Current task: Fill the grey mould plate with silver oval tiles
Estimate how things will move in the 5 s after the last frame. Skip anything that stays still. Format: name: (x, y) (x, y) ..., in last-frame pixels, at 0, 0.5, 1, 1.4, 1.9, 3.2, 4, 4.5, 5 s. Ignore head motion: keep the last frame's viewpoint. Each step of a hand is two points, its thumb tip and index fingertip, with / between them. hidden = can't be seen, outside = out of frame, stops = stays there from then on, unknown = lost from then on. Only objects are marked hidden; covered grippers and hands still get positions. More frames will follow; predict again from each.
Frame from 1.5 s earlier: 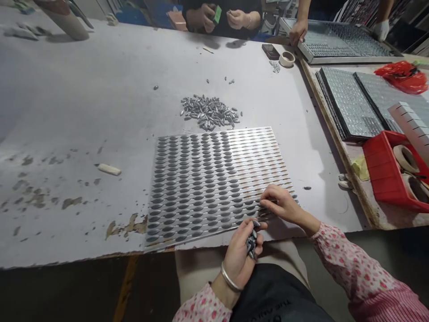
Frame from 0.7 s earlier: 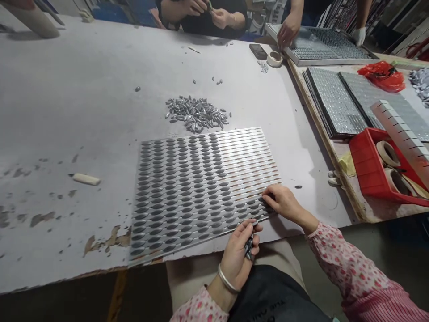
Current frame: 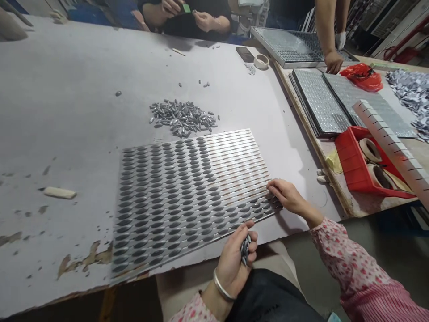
handful of silver oval tiles: (245, 248) (245, 248) (249, 249) (250, 247) (248, 245) (249, 238) (235, 259) (236, 254) (238, 244)
left hand: (248, 227)/(251, 222) (248, 231)/(250, 225) (254, 230)/(252, 229) (256, 228)/(253, 226) (254, 227)/(250, 224) (247, 218)/(253, 226) (239, 229)/(240, 229) (239, 229)/(237, 227) (237, 224)/(242, 218)
right hand: (270, 189)/(266, 192) (267, 192)/(267, 192) (268, 190)/(265, 192) (263, 194)/(265, 196) (263, 194)/(264, 196) (258, 221)/(257, 216) (240, 194)/(240, 194) (233, 202)/(235, 202) (244, 205)/(246, 204)

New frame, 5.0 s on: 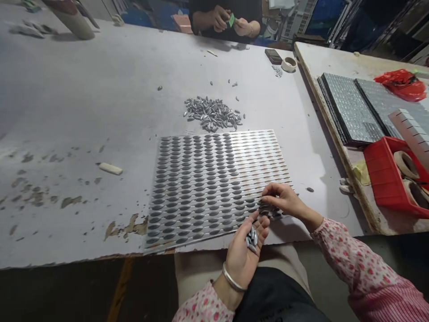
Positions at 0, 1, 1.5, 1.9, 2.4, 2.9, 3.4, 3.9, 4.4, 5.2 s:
handful of silver oval tiles: (252, 239) (257, 245) (261, 242) (261, 237) (265, 236) (266, 238) (268, 232) (267, 233) (255, 236) (252, 236)
left hand: (253, 220)/(257, 215) (264, 221)/(259, 220) (264, 220)/(265, 221) (266, 215)/(263, 219) (265, 220)/(269, 219) (271, 219)/(269, 216) (271, 218)/(274, 214) (271, 217)/(272, 214) (257, 214)/(257, 209) (253, 215)/(250, 210)
right hand: (262, 202)/(263, 202) (268, 225)/(267, 221) (270, 194)/(269, 195) (271, 213)/(269, 209) (282, 191)/(280, 190) (282, 192)/(284, 195) (292, 190)/(287, 190) (288, 191)/(289, 192) (263, 210)/(264, 209) (253, 204)/(255, 204)

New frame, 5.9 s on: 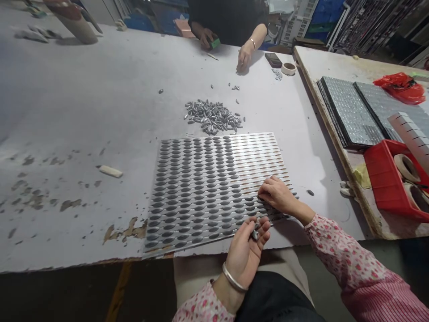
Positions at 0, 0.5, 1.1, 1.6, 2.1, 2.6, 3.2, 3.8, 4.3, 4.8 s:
handful of silver oval tiles: (255, 233) (258, 227) (262, 234) (264, 232) (262, 227) (267, 224) (268, 220) (269, 222) (268, 217) hidden
left hand: (255, 225)/(256, 219) (256, 219)/(259, 210) (262, 223)/(264, 218) (266, 223)/(266, 221) (264, 218)/(260, 214) (267, 219)/(267, 213) (269, 217)/(265, 215) (269, 220)/(268, 214) (270, 215)/(268, 218) (253, 210)/(256, 215)
right hand: (259, 195)/(261, 196) (270, 208)/(268, 207) (273, 192)/(271, 193) (272, 194)/(272, 194) (269, 194)/(270, 195) (285, 186)/(281, 185) (278, 192)/(279, 192) (293, 187)/(289, 187) (290, 187)/(290, 190) (259, 203)/(256, 203)

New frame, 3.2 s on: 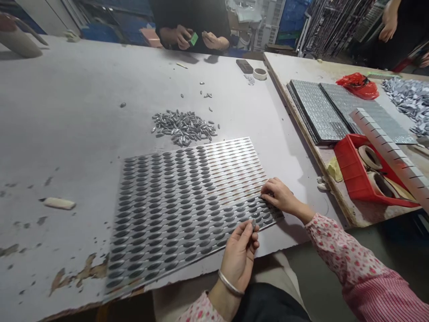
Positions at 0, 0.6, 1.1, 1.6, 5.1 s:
handful of silver oval tiles: (253, 228) (255, 230) (252, 226) hidden (220, 235)
left hand: (253, 225)/(250, 223) (254, 228)/(253, 222) (253, 223)/(253, 226) (234, 221)/(240, 225) (223, 224)/(223, 215)
right hand: (263, 196)/(263, 197) (276, 189)/(272, 189) (274, 190)/(275, 192) (241, 212)/(240, 212) (238, 211)/(237, 211)

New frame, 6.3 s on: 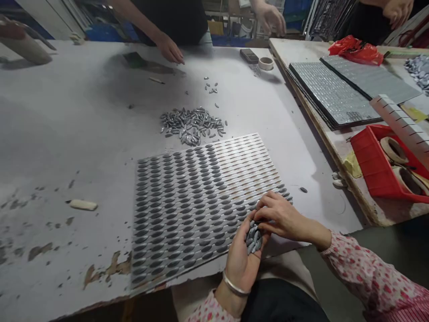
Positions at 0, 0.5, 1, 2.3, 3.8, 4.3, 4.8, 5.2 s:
yellow paper piece: (353, 165) (353, 165) (353, 165) (353, 165) (362, 141) hidden hidden hidden
left hand: (250, 221)/(253, 212) (244, 224)/(248, 222) (247, 216)/(249, 218) (250, 228)/(254, 227) unknown
right hand: (259, 228)/(256, 223) (253, 197)/(254, 197) (251, 222)/(249, 218) (263, 185)/(261, 186) (362, 148)/(357, 146) unknown

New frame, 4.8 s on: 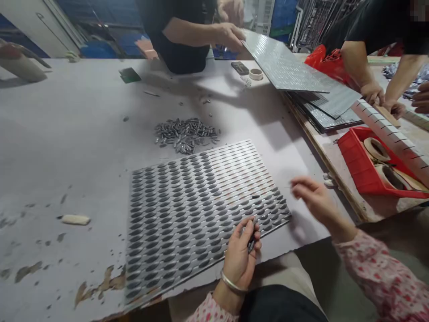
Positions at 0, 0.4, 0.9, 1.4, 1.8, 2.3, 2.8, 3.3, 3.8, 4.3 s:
handful of silver oval tiles: (252, 238) (251, 241) (253, 242) (255, 233) (257, 242) (254, 237) (241, 243) (239, 250) (231, 237) (235, 248)
left hand: (253, 221)/(251, 220) (255, 224)/(252, 225) (256, 226)/(255, 225) (255, 217)/(257, 216) (260, 225)/(259, 223) (256, 218)/(254, 217) (240, 226)/(243, 220) (239, 230)/(239, 226) (227, 222)/(230, 220) (232, 229)/(234, 225)
right hand: (307, 182)/(302, 180) (258, 197)/(257, 196) (256, 196)/(256, 198) (265, 205)/(266, 207) (268, 191)/(269, 192) (277, 187)/(277, 187) (244, 199)/(245, 201) (236, 201)/(239, 201) (234, 227)/(236, 225) (229, 194)/(232, 196)

